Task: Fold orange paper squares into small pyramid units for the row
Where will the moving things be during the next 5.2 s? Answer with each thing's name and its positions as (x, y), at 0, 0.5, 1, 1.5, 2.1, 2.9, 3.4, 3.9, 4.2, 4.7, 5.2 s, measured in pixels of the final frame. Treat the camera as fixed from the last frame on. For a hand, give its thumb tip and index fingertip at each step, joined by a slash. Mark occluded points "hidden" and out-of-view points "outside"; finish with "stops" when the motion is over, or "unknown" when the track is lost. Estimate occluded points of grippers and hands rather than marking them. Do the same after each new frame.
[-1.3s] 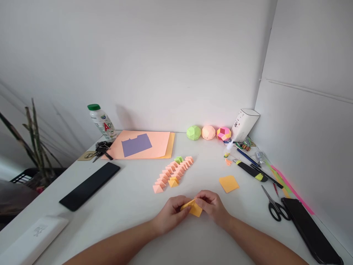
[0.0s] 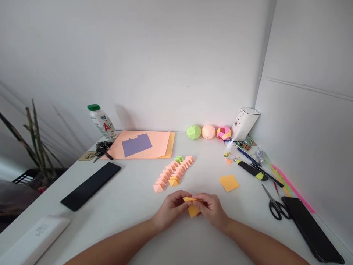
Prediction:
orange paper square: (192, 207) (193, 209) (193, 210) (193, 209) (194, 209) (195, 209) (194, 214) (196, 213) (195, 213) (192, 214) (191, 212)
left hand: (191, 201)/(193, 199) (191, 201)/(192, 203) (191, 200)/(190, 204) (189, 198)/(188, 203) (189, 198)/(187, 202) (189, 199)/(188, 199) (190, 206)/(188, 208) (192, 204)/(189, 207) (192, 206)/(189, 210) (190, 207)/(184, 210) (184, 205)/(180, 205)
right hand: (194, 202)/(189, 200) (194, 202)/(190, 205) (194, 203)/(191, 207) (194, 202)/(191, 205) (194, 202)/(192, 205) (195, 200)/(194, 204) (193, 206)/(193, 211) (195, 205)/(195, 209) (196, 208)/(195, 211) (198, 209)/(200, 210) (199, 203)/(202, 205)

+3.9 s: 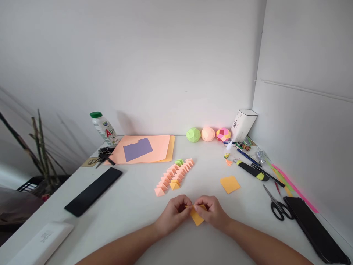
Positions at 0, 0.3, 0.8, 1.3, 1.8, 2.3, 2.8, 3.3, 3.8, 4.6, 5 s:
orange paper square: (197, 215) (197, 215) (194, 216) (192, 214) (197, 217) (195, 221) (195, 223) (195, 221) (196, 214) (194, 208) (191, 210)
left hand: (193, 206)/(190, 209) (193, 208)/(190, 213) (192, 210)/(185, 213) (185, 208)/(181, 208) (191, 209)/(187, 210) (190, 207)/(193, 209) (189, 209)/(192, 212) (187, 208)/(189, 211) (185, 199)/(187, 204) (189, 203)/(190, 200) (189, 203)/(185, 200)
right hand: (196, 207)/(196, 212) (197, 210)/(196, 213) (199, 212)/(201, 212) (200, 206)/(203, 207) (198, 205)/(198, 200) (197, 213)/(194, 206) (196, 215)/(191, 206) (196, 214)/(193, 204) (196, 206)/(195, 202) (194, 209)/(201, 208) (194, 210)/(194, 205)

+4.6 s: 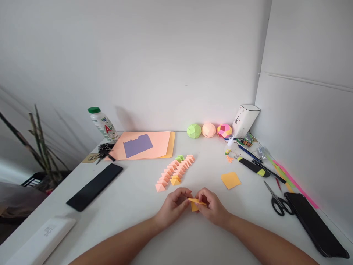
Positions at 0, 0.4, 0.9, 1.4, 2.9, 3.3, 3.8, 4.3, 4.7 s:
left hand: (190, 198)/(191, 195) (190, 198)/(186, 196) (189, 201)/(195, 197) (189, 202)/(195, 191) (192, 201)/(199, 200) (192, 201)/(198, 202) stops
right hand: (195, 204)/(201, 203) (195, 205)/(195, 200) (195, 201)/(199, 204) (196, 200)/(201, 204) (197, 198)/(198, 197) stops

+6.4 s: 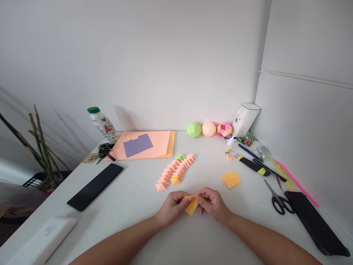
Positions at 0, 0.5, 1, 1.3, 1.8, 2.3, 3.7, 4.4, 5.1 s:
left hand: (192, 197)/(195, 205) (192, 197)/(196, 206) (191, 196)/(194, 209) (191, 200)/(193, 207) (190, 200)/(189, 205) (189, 198)/(189, 201) (189, 198)/(186, 202) (189, 194)/(188, 195) (193, 204)/(196, 200)

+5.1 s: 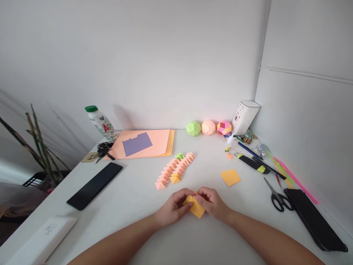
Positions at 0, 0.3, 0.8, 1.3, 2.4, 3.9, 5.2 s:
orange paper square: (195, 206) (194, 196) (194, 190) (191, 194) (191, 194) (192, 192) (192, 195)
left hand: (193, 202)/(196, 198) (190, 198)/(193, 189) (190, 193)/(186, 184) (193, 199)/(195, 206) (190, 193)/(193, 202) (192, 195)/(193, 203) (192, 200)/(189, 210)
right hand: (196, 196)/(202, 203) (195, 198)/(198, 201) (200, 190)/(201, 191) (200, 200)/(196, 204) (197, 197)/(195, 199) (197, 193)/(199, 187) (196, 202)/(196, 203)

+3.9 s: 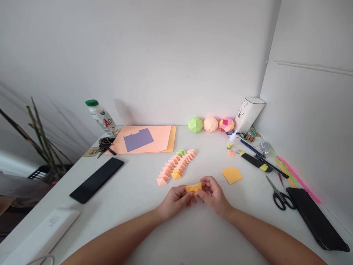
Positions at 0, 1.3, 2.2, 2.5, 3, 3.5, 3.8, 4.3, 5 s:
orange paper square: (194, 188) (193, 192) (194, 189) (197, 185) (193, 184) (196, 188) (196, 192) (196, 200) (194, 197)
left hand: (193, 192)/(195, 199) (193, 197)/(190, 207) (194, 196)/(191, 202) (192, 192)/(187, 195) (191, 187)/(181, 188) (191, 187)/(193, 188) (192, 190)/(195, 195) (195, 194)/(196, 188) (190, 188)/(187, 193)
right hand: (199, 190)/(200, 184) (197, 198)/(197, 199) (201, 195)/(202, 198) (203, 191)/(204, 194) (202, 192)/(205, 195) (202, 189)/(200, 189) (199, 190)/(202, 196) (198, 193)/(202, 202) (198, 193)/(202, 200)

